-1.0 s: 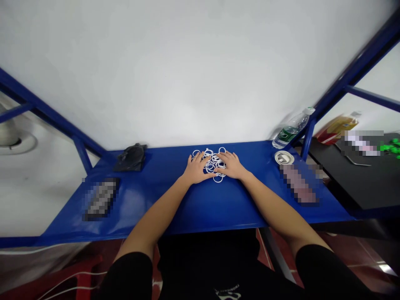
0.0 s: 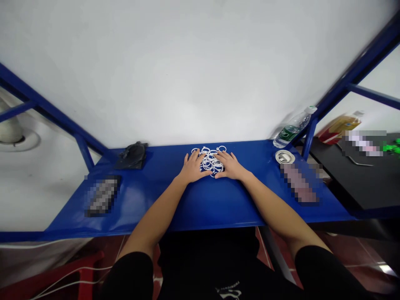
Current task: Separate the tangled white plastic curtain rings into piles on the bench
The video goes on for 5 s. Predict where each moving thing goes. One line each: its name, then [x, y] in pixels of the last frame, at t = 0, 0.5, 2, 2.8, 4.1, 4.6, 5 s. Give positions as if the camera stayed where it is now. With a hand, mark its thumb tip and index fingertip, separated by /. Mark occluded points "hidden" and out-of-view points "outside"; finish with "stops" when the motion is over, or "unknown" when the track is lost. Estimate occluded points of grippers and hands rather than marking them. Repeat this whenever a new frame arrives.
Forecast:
white plastic curtain ring: hidden hidden [218, 165] [219, 169] [248, 163] stops
left hand: [212, 171]/[205, 153] [212, 172]/[205, 154] [216, 163]/[216, 160] [220, 168]/[219, 170] [216, 171]/[216, 173] [219, 171]/[221, 166] [219, 169]/[220, 170]
right hand: [213, 176]/[213, 154] [216, 165]/[218, 152] [220, 167]/[220, 168] stops

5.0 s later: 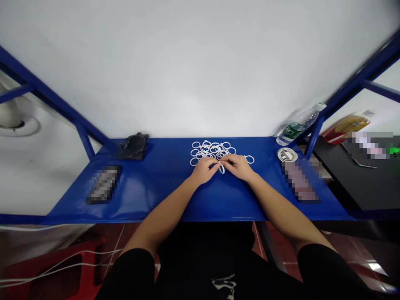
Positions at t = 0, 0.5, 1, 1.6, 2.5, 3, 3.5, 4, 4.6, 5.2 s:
pile of white curtain rings: [212, 151] [212, 151] [212, 151] [212, 151] [210, 152] [204, 152] [196, 151] stops
white plastic curtain ring: hidden hidden hidden hidden hidden [232, 151] [232, 148] [223, 154] [224, 159] [223, 159]
left hand: [220, 164]/[220, 165] [218, 163]/[218, 164] [219, 164]/[218, 166] [219, 161]/[221, 163] [228, 159]/[225, 145] [233, 160]/[233, 148] [221, 159]/[220, 151] [221, 154]/[223, 154] stops
right hand: [221, 162]/[219, 163] [219, 163]/[220, 165] [219, 164]/[222, 166] [219, 163]/[221, 163] [226, 157]/[223, 149] [235, 155]/[232, 155] [234, 151]/[233, 152] [224, 158]/[224, 158] [224, 158]/[221, 156] [224, 158]/[219, 155]

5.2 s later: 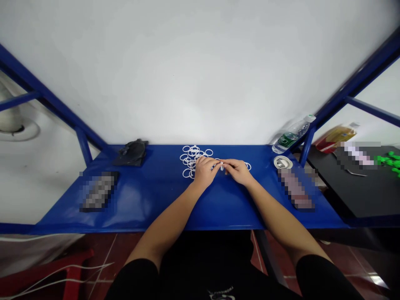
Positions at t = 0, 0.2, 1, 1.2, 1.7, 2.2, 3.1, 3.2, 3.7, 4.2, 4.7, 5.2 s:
white plastic curtain ring: [222, 166] [222, 166] [230, 160] [240, 164] [239, 162] hidden hidden hidden hidden hidden hidden hidden
white plastic curtain ring: hidden hidden [217, 162] [217, 162] [215, 164] [219, 163] [243, 160] [242, 160] hidden hidden hidden hidden
white plastic curtain ring: hidden hidden hidden hidden hidden hidden hidden hidden [223, 154] [222, 161] [225, 166] [225, 169]
left hand: [221, 163]/[220, 164] [222, 163]/[221, 165] [220, 165]/[220, 164] [217, 168]/[218, 163] [212, 166]/[214, 165] [217, 162]/[219, 160] [216, 156]/[216, 154] [215, 156]/[213, 155] [222, 156]/[222, 159] [220, 159]/[219, 161] [223, 165]/[223, 165] [223, 165]/[223, 167]
right hand: [223, 165]/[218, 162] [223, 165]/[220, 162] [231, 159]/[228, 159] [239, 160]/[237, 159] [221, 168]/[215, 163] [222, 166]/[217, 159] [242, 156]/[243, 158] [243, 156]/[245, 158] [229, 162]/[228, 152] [223, 166]/[222, 167] [227, 165]/[224, 167] [226, 164]/[225, 167]

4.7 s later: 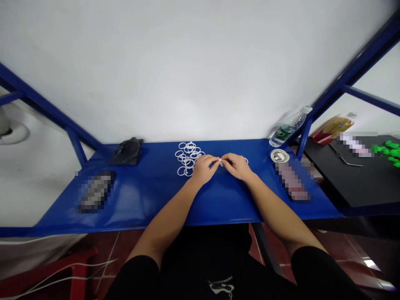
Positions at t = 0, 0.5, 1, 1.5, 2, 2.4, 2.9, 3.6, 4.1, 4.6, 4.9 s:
white plastic curtain ring: [221, 162] [221, 164] [219, 158] [233, 157] hidden hidden hidden hidden hidden hidden hidden
white plastic curtain ring: hidden hidden hidden hidden [205, 160] [210, 160] [210, 162] [217, 158] [220, 164] [221, 165] [229, 159]
left hand: [219, 160]/[220, 161] [219, 160]/[220, 163] [218, 160]/[221, 159] [206, 159]/[205, 157] [206, 161]/[207, 163] [210, 164]/[215, 161] [211, 165]/[215, 164] [217, 160]/[218, 160] [219, 161]/[220, 162] [219, 161]/[219, 164] [209, 157]/[210, 155]
right hand: [223, 160]/[220, 162] [222, 160]/[221, 163] [222, 158]/[218, 157] [233, 156]/[233, 154] [221, 164]/[220, 160] [221, 162]/[218, 158] [221, 162]/[218, 159] [222, 162]/[218, 161] [222, 161]/[219, 161] [221, 160]/[219, 161] [229, 154]/[226, 154]

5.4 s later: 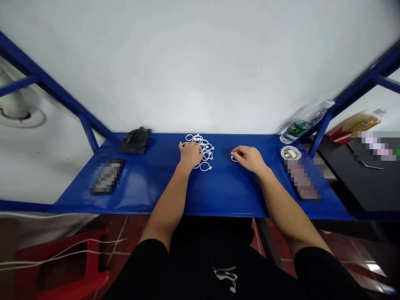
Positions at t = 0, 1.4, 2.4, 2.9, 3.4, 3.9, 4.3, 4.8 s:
white plastic curtain ring: hidden [228, 157] [235, 162] hidden hidden hidden hidden hidden
white plastic curtain ring: hidden hidden hidden [222, 146] [227, 150] [226, 155] [225, 157] [224, 159]
left hand: [202, 153]/[201, 152] [226, 154]/[226, 157] [203, 149]/[204, 149] [218, 149]/[221, 150] [221, 151]/[223, 150] [226, 154]/[225, 155] stops
right hand: [232, 153]/[232, 154] [229, 155]/[226, 156] [229, 156]/[230, 158] [229, 156]/[228, 145] [228, 156]/[227, 149] [227, 156]/[224, 156] [229, 156]/[225, 155] [228, 156]/[226, 158]

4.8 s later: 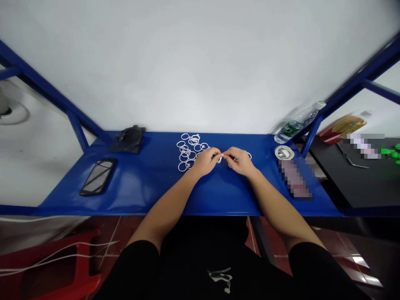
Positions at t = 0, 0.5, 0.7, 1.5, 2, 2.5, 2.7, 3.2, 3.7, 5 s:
white plastic curtain ring: [220, 158] [231, 153] [230, 155] hidden hidden hidden hidden hidden hidden hidden
white plastic curtain ring: hidden hidden hidden hidden [221, 152] [221, 159] [220, 159] [226, 154] [230, 153] hidden
left hand: [221, 154]/[221, 156] [205, 147]/[204, 145] [204, 150]/[204, 147] [200, 147]/[203, 147] [220, 151]/[221, 151] [223, 155]/[222, 156] [223, 154]/[222, 157] [208, 144]/[209, 142] [208, 151]/[209, 143] [222, 152]/[224, 154]
right hand: [224, 156]/[222, 158] [234, 149]/[235, 152] [228, 154]/[228, 154] [224, 164]/[223, 158] [223, 155]/[221, 152] [224, 157]/[222, 159] [224, 157]/[222, 159] [230, 151]/[228, 150] [232, 148]/[230, 149] [224, 156]/[222, 155]

